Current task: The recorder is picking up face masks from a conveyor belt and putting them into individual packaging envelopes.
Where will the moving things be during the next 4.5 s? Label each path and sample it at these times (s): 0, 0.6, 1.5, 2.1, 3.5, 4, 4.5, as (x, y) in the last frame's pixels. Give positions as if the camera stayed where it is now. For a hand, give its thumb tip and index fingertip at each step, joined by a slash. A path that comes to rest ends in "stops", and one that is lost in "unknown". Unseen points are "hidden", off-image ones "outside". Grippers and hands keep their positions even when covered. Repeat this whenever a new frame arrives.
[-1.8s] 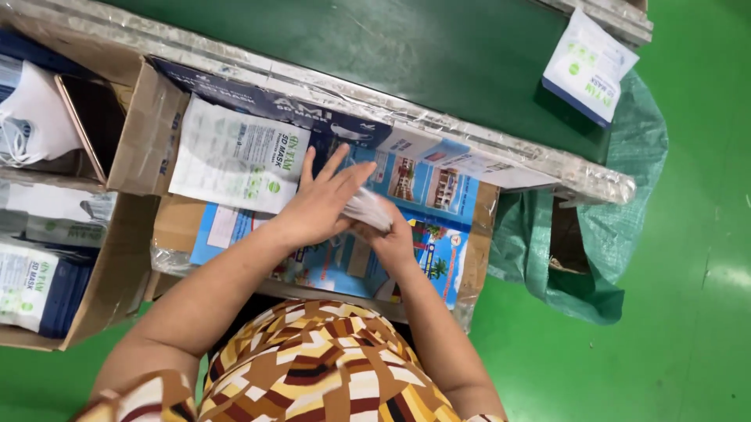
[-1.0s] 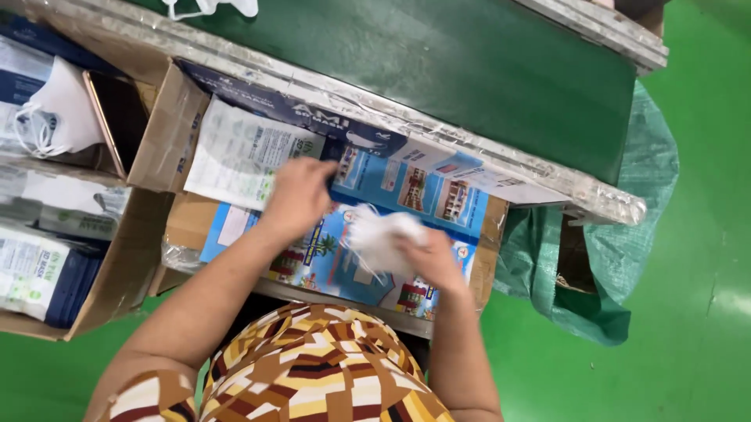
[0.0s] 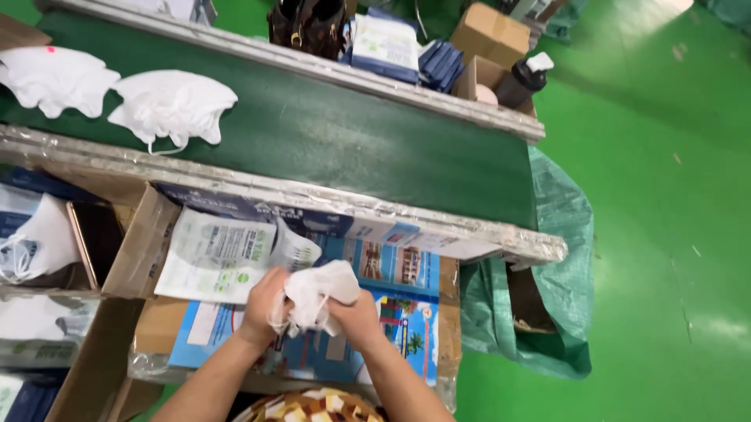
stack of white face masks: (319, 293) (337, 299) hidden hidden hidden hidden hidden
stack of white face masks: (174, 107) (174, 107) (174, 107) (174, 107) (324, 298) (328, 283) (320, 280)
white and navy mask pouch: (293, 252) (307, 321) (297, 340) (425, 187) (477, 151) stops
left hand: (302, 294)/(300, 287) (312, 283)/(309, 272) (317, 313)/(316, 305) (248, 204)/(233, 178) (313, 308)/(326, 271) (318, 297)/(328, 262) (316, 306)/(320, 248)
right hand: (329, 304)/(325, 290) (326, 325)/(322, 307) (328, 317)/(329, 313) (408, 254)/(408, 237) (333, 311)/(343, 274) (337, 303)/(350, 271) (330, 314)/(342, 275)

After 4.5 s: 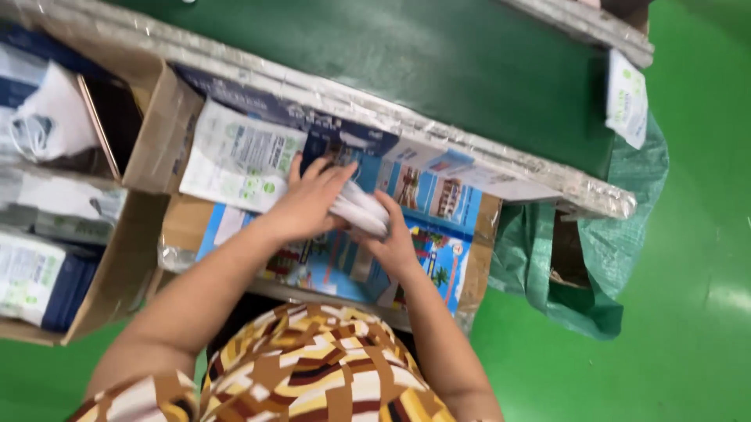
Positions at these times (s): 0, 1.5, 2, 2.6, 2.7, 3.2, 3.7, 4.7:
stack of white face masks: (360, 209) (337, 210) (351, 216) hidden hidden hidden hidden hidden
stack of white face masks: outside outside outside outside outside outside outside (355, 220)
white and navy mask pouch: (249, 159) (293, 161) (318, 242) (323, 248) (321, 250) (377, 176) (610, 64) (610, 64)
left hand: (346, 229)/(357, 168) (325, 210)/(318, 201) (335, 198)/(335, 190) (340, 209)/(331, 205) (345, 224)/(337, 216) (311, 140)/(303, 118) outside (347, 248)/(344, 171)
right hand: (358, 237)/(376, 199) (348, 215)/(352, 201) (344, 241)/(341, 227) (352, 236)/(356, 218) (350, 234)/(354, 218) (423, 200)/(417, 192) (427, 215)/(418, 208) (365, 238)/(374, 206)

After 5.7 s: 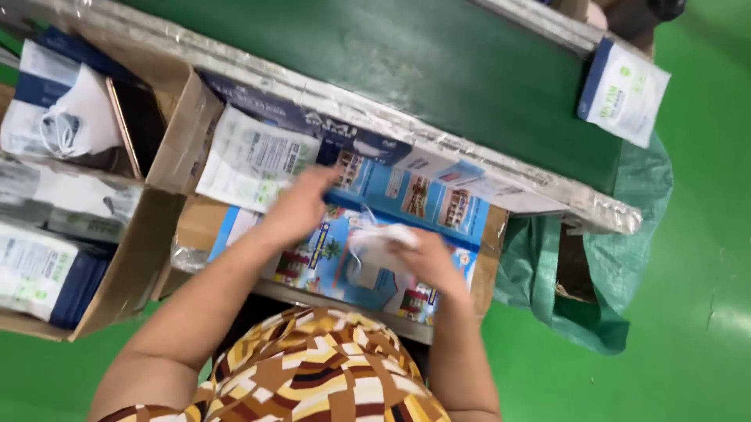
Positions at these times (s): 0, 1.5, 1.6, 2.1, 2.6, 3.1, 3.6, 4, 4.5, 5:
stack of white face masks: (383, 246) (373, 215) hidden hidden hidden hidden hidden hidden hidden hidden
stack of white face masks: outside outside outside outside outside outside (384, 211) (375, 224) (383, 238) (384, 217)
white and navy mask pouch: (263, 162) (338, 252) (334, 251) (330, 259) (465, 140) (566, 72) stops
left hand: (323, 214)/(347, 183) (349, 205)/(343, 207) (353, 208)/(348, 209) (358, 227)/(355, 222) (314, 86)/(294, 33) (275, 16)/(279, 3) (348, 223)/(347, 156) (359, 237)/(383, 186) (346, 226)/(362, 199) (314, 183)/(309, 174)
right hand: (393, 251)/(388, 240) (371, 241)/(367, 227) (368, 248)/(359, 236) (363, 234)/(365, 225) (474, 198)/(456, 188) (416, 227)/(408, 216) (389, 224)/(398, 205) (368, 239)/(379, 211) (398, 254)/(393, 241) (399, 231)/(401, 221)

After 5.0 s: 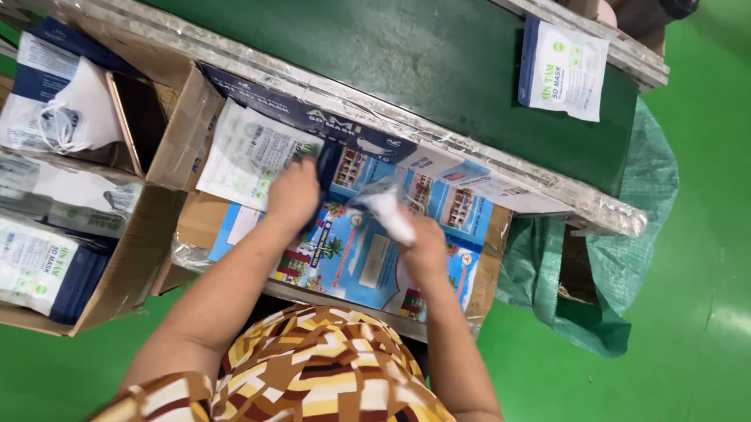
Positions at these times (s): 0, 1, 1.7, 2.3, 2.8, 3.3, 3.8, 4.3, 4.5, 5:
stack of white face masks: outside outside outside outside (365, 97) (375, 218) (373, 227) (367, 234) (375, 239) (515, 298)
white and navy mask pouch: (265, 158) (345, 255) (337, 267) (569, 73) stops
left hand: (314, 176)/(310, 167) (361, 204)/(357, 201) (367, 230)/(364, 223) (287, 26)/outside (329, 108)/(340, 103) (353, 243)/(373, 182) (362, 235)/(384, 196) (353, 251)/(377, 197) (359, 245)/(388, 202) (317, 190)/(315, 173)
right hand: (400, 226)/(402, 216) (365, 244)/(360, 232) (371, 235)/(373, 229) (448, 208)/(435, 198) (430, 199)/(431, 169) (370, 243)/(392, 207) (362, 241)/(381, 212) (363, 248)/(379, 220) (359, 248)/(375, 222) (431, 240)/(424, 232)

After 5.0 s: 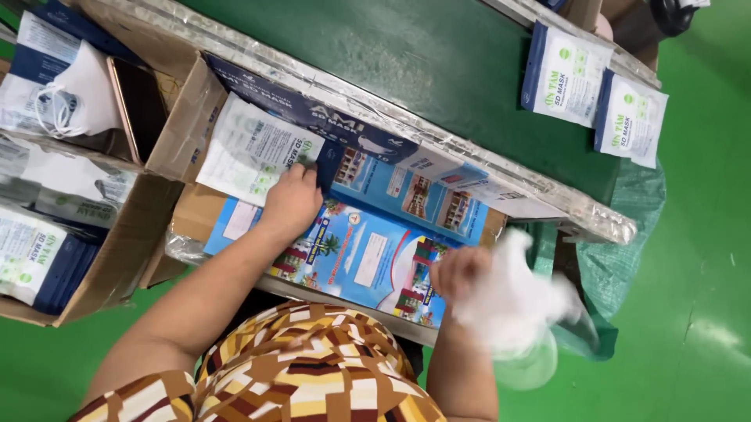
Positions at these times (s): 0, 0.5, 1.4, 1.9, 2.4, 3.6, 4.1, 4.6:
stack of white face masks: (513, 299) (357, 232) (380, 218) hidden hidden hidden hidden hidden
stack of white face masks: outside outside outside outside outside (366, 221) (376, 221) (495, 271)
white and navy mask pouch: (268, 152) (273, 159) (349, 252) (342, 259) (421, 183) (554, 93) stops
left hand: (319, 189)/(317, 173) (314, 174)/(307, 176) (360, 204)/(356, 199) (366, 229)/(359, 221) (342, 128)/(334, 98) (349, 236)/(364, 178) (360, 224)/(380, 187) (322, 189)/(322, 178)
right hand: (429, 243)/(423, 234) (371, 249)/(371, 229) (372, 243)/(366, 231) (371, 235)/(373, 222) (445, 205)/(432, 191) (361, 241)/(384, 201) (365, 228)/(380, 205) (438, 224)/(425, 225)

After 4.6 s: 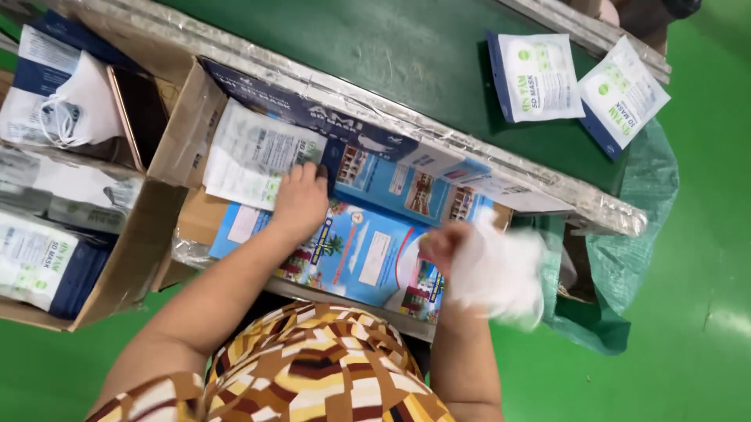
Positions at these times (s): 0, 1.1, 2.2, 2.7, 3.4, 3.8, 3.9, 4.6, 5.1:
stack of white face masks: (498, 270) (377, 222) hidden hidden hidden hidden hidden hidden hidden
stack of white face masks: hidden hidden hidden outside outside outside outside (369, 214) (375, 228)
white and navy mask pouch: (270, 158) (347, 231) (339, 261) (332, 246) (567, 131) stops
left hand: (322, 192)/(322, 180) (355, 205)/(354, 185) (363, 230)/(356, 223) (355, 216)/(343, 209) (319, 152)/(309, 128) outside outside (345, 232)/(351, 170) (353, 225)/(372, 188)
right hand: (440, 222)/(427, 224) (362, 242)/(356, 235) (370, 233)/(369, 228) (375, 237)/(382, 236) (358, 239)/(360, 226) (360, 240)/(361, 233) (363, 240)/(364, 233) (370, 234)/(393, 195) (362, 239)/(375, 208)

